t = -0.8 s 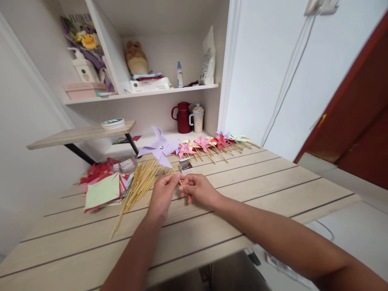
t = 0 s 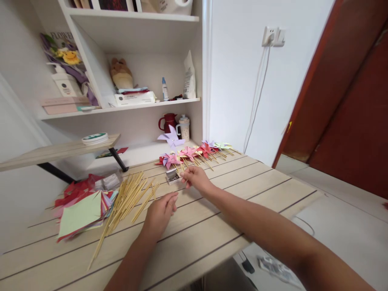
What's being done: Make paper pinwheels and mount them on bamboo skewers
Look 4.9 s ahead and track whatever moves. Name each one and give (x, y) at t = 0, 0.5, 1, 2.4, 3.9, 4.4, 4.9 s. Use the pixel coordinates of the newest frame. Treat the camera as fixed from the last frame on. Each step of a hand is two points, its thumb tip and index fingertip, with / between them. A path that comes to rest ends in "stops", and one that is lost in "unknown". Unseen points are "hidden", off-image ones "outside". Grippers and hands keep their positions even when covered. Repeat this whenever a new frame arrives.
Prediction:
lavender paper pinwheel on a bamboo skewer: (173, 139) (182, 143) (183, 152) (181, 156) (181, 158) stops
left hand: (176, 198)/(179, 195) (181, 205)/(186, 211) (182, 209)/(185, 214) stops
right hand: (178, 172)/(185, 177) (198, 167)/(200, 172) (194, 173)/(198, 176) (193, 176)/(197, 180) (197, 180)/(198, 177) (194, 179)/(196, 177) (191, 176)/(193, 177)

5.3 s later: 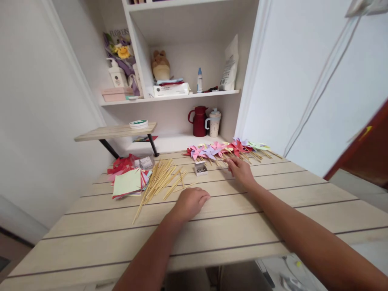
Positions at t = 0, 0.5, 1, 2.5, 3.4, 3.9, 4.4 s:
left hand: (208, 197)/(211, 201) (174, 179)/(181, 176) (139, 196)/(140, 178) (135, 191)/(136, 180) (139, 186)/(136, 173) (133, 181)/(130, 178) (140, 186)/(135, 174)
right hand: (226, 159)/(223, 164) (204, 184)/(205, 189) stops

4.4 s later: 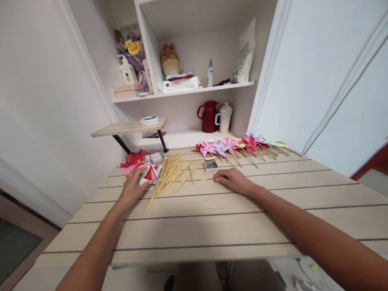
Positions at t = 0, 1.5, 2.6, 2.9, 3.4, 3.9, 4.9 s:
pale green paper square: (141, 174) (215, 155) (229, 172) (223, 170) (213, 168) (215, 172) (221, 168)
left hand: (151, 179)/(147, 168) (194, 181)/(202, 178) (210, 169)/(214, 165) (212, 169)/(210, 165) (203, 164)/(201, 162) (209, 169)/(208, 166) (203, 165)/(205, 163)
right hand: (216, 179)/(215, 183) (211, 165)/(201, 169) (221, 164)/(224, 171) (216, 170)/(216, 155) (217, 171)/(215, 158) (218, 168)/(220, 149) (217, 170)/(222, 149)

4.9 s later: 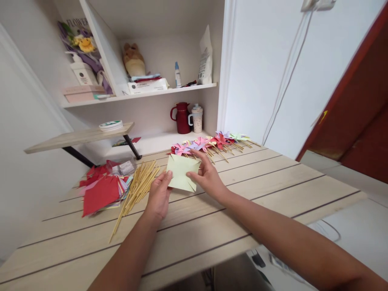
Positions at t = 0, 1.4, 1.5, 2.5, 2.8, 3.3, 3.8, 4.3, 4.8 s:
pale green paper square: (182, 173) (168, 170) (169, 170) (178, 171) stops
left hand: (172, 171)/(176, 168) (166, 170)/(167, 168) (167, 170)/(168, 168) (176, 172)/(178, 169) (177, 173)/(179, 171) (179, 173)/(182, 171) (179, 174)/(181, 168) (180, 173)/(183, 172) (184, 176)/(183, 170)
right hand: (188, 173)/(191, 150) (185, 179)/(182, 174) (186, 177)/(183, 175) (184, 180)/(183, 180) (184, 177)/(184, 181) (184, 177)/(186, 181) (187, 176)/(189, 182) stops

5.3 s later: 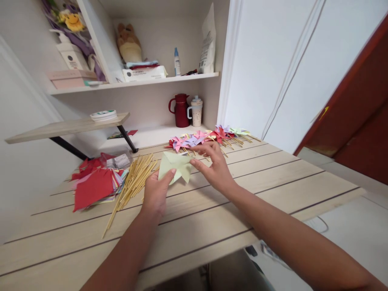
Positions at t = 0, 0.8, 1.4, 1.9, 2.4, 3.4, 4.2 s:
pale green paper square: (176, 167) (184, 171) (188, 163) (183, 167) (178, 167) stops
left hand: (178, 169)/(175, 164) (185, 174)/(185, 175) (181, 168)/(175, 158) (185, 170)/(182, 165) (178, 168)/(177, 167) (175, 170)/(176, 168) (181, 171)/(180, 170)
right hand: (190, 161)/(190, 151) (185, 172)/(187, 170) (190, 162)/(188, 159) (186, 167)/(185, 164) (190, 158)/(190, 155) (189, 175)/(183, 170) (182, 180)/(185, 179)

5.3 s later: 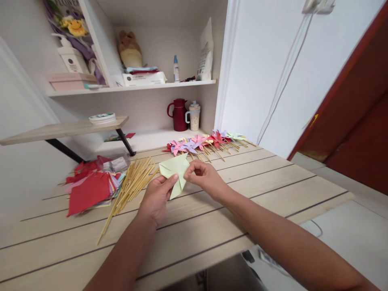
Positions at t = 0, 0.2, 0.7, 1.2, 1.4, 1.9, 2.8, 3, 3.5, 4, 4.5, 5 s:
pale green paper square: (176, 173) (175, 173) (179, 172) (185, 175) (185, 174) (187, 168) (181, 174) (175, 172) (162, 166) (169, 168) (170, 167) (172, 167)
left hand: (181, 175)/(180, 172) (181, 175)/(179, 172) (182, 179)/(179, 178) (181, 179)/(181, 181) (181, 178)/(181, 181) (181, 172)/(175, 164) (181, 175)/(178, 174) (174, 172)/(171, 172) (160, 169)/(157, 167) (165, 171)/(163, 168) (171, 171)/(168, 171) (174, 171)/(170, 171)
right hand: (184, 176)/(189, 178) (183, 177)/(189, 178) (188, 169)/(188, 152) (183, 179)/(187, 178) (183, 178)/(186, 177) (188, 169)/(185, 165) (182, 175)/(181, 173) (185, 169)/(185, 160) (179, 186)/(169, 177) (176, 185)/(171, 185) (174, 178)/(178, 182) (178, 176)/(182, 179)

